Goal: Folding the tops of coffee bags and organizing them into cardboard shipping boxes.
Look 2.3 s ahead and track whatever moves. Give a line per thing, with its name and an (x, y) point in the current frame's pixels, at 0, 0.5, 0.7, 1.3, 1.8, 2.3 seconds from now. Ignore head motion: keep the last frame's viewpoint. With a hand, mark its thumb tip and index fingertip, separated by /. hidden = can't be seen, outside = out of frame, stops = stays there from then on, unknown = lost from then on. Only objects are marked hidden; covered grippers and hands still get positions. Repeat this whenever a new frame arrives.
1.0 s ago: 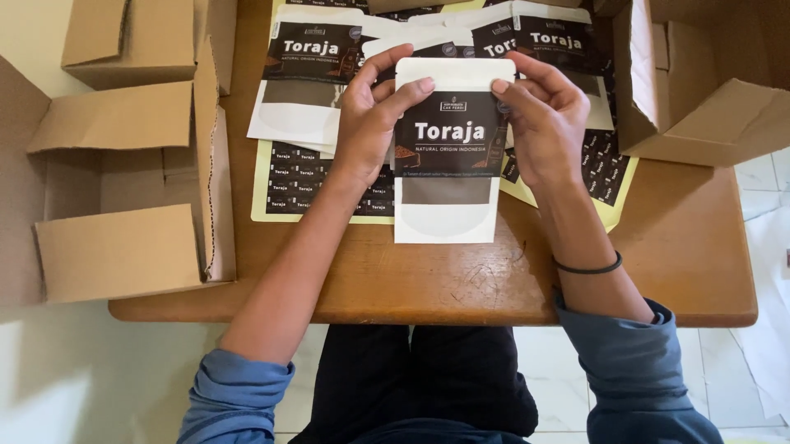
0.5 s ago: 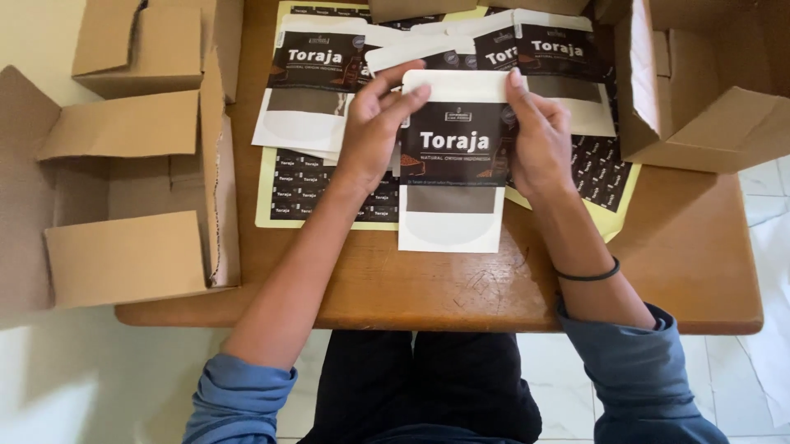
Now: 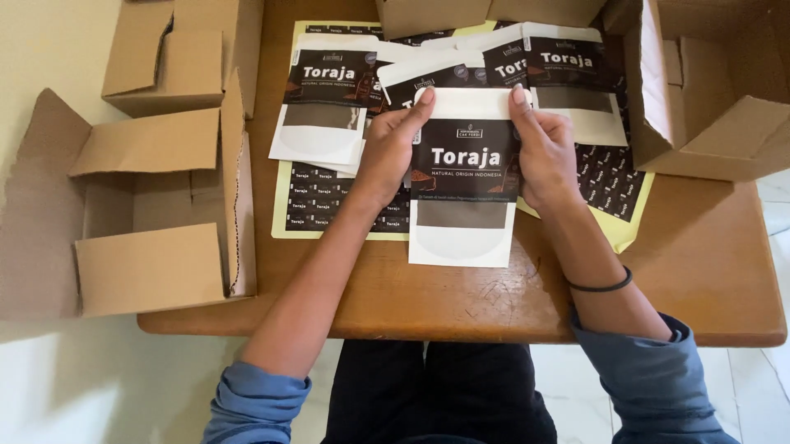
left hand: (435, 99)/(432, 135) (433, 94)/(413, 148) (440, 94)/(410, 148) (438, 96)/(417, 149) (440, 99)/(417, 151) (442, 104)/(393, 144)
right hand: (515, 97)/(499, 132) (511, 94)/(495, 131) (512, 94)/(495, 128) (512, 94)/(494, 123) (501, 91)/(488, 127) (494, 97)/(493, 134)

